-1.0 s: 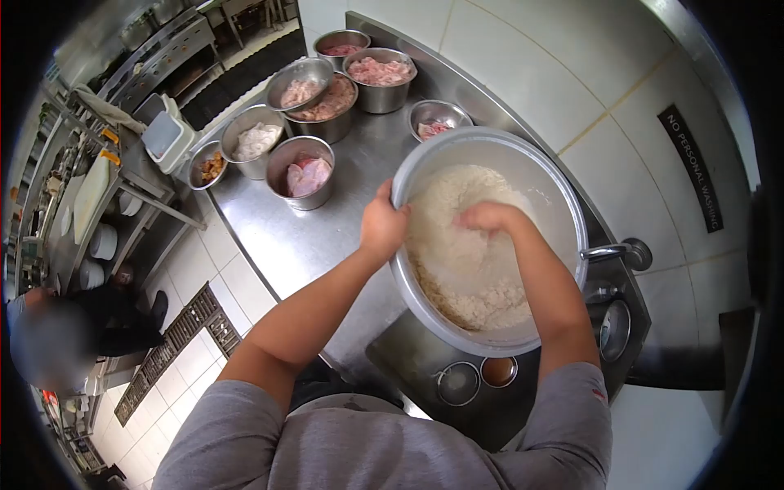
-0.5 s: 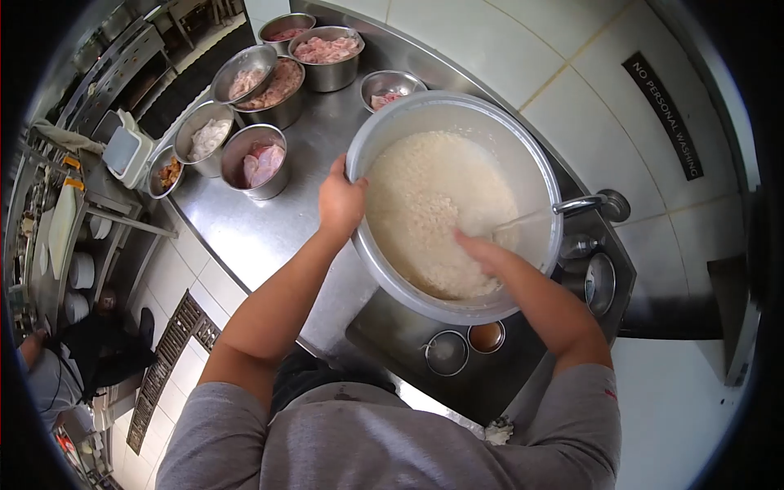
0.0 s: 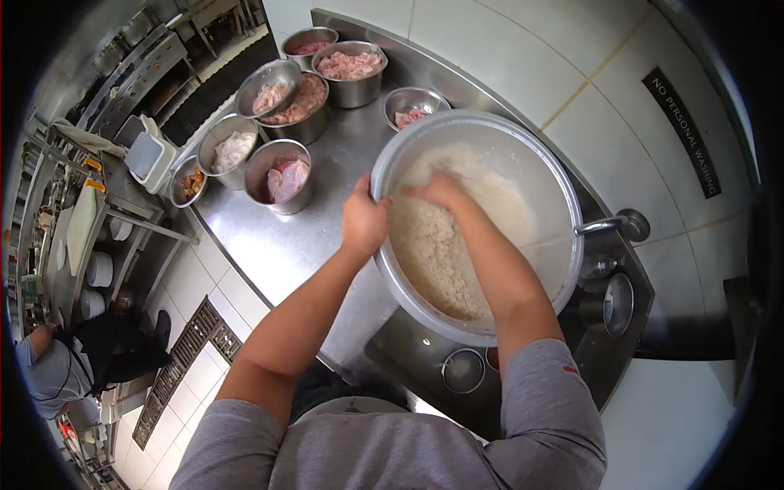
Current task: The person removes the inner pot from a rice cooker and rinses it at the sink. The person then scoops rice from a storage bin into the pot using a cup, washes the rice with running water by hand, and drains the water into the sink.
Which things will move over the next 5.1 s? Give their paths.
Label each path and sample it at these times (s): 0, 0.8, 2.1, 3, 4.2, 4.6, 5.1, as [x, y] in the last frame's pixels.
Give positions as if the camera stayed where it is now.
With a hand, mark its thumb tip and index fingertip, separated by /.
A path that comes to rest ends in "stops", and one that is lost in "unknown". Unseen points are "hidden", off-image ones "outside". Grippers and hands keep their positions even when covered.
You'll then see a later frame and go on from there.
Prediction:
large metal rice cooker pot with rice: [477, 227] [475, 226] [470, 219] [357, 275] [363, 233] [378, 241] [382, 234]
left hand: [388, 199]/[371, 176] [386, 199]/[366, 176] [384, 180]/[372, 157] [245, 218]/[266, 178] [254, 158]/[284, 112] [282, 144]/[316, 78] [302, 145]/[340, 75]
right hand: [413, 194]/[434, 172] [515, 196]/[526, 195] [559, 236]/[563, 230] [428, 365]/[451, 350] [479, 303]/[462, 295] [480, 311]/[464, 305] [468, 308]/[458, 301]

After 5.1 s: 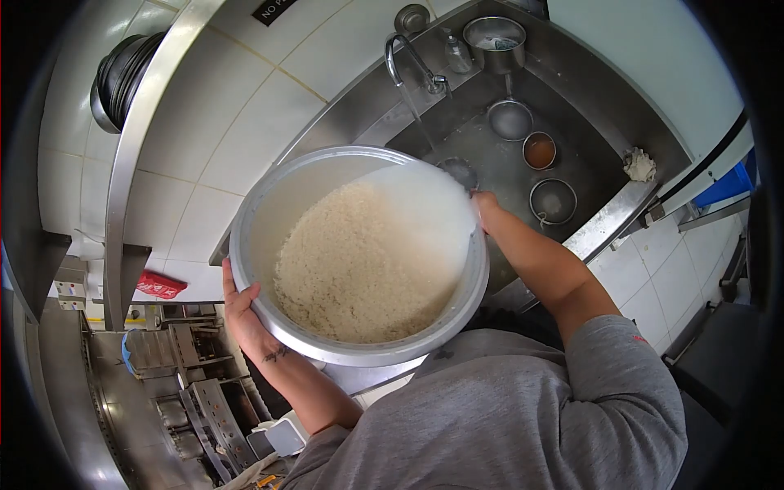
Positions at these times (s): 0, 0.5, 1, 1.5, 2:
left hand: [255, 288]/[231, 259] [257, 282]/[231, 251] [253, 275]/[229, 245] [255, 267]/[231, 233] [253, 267]/[230, 235]

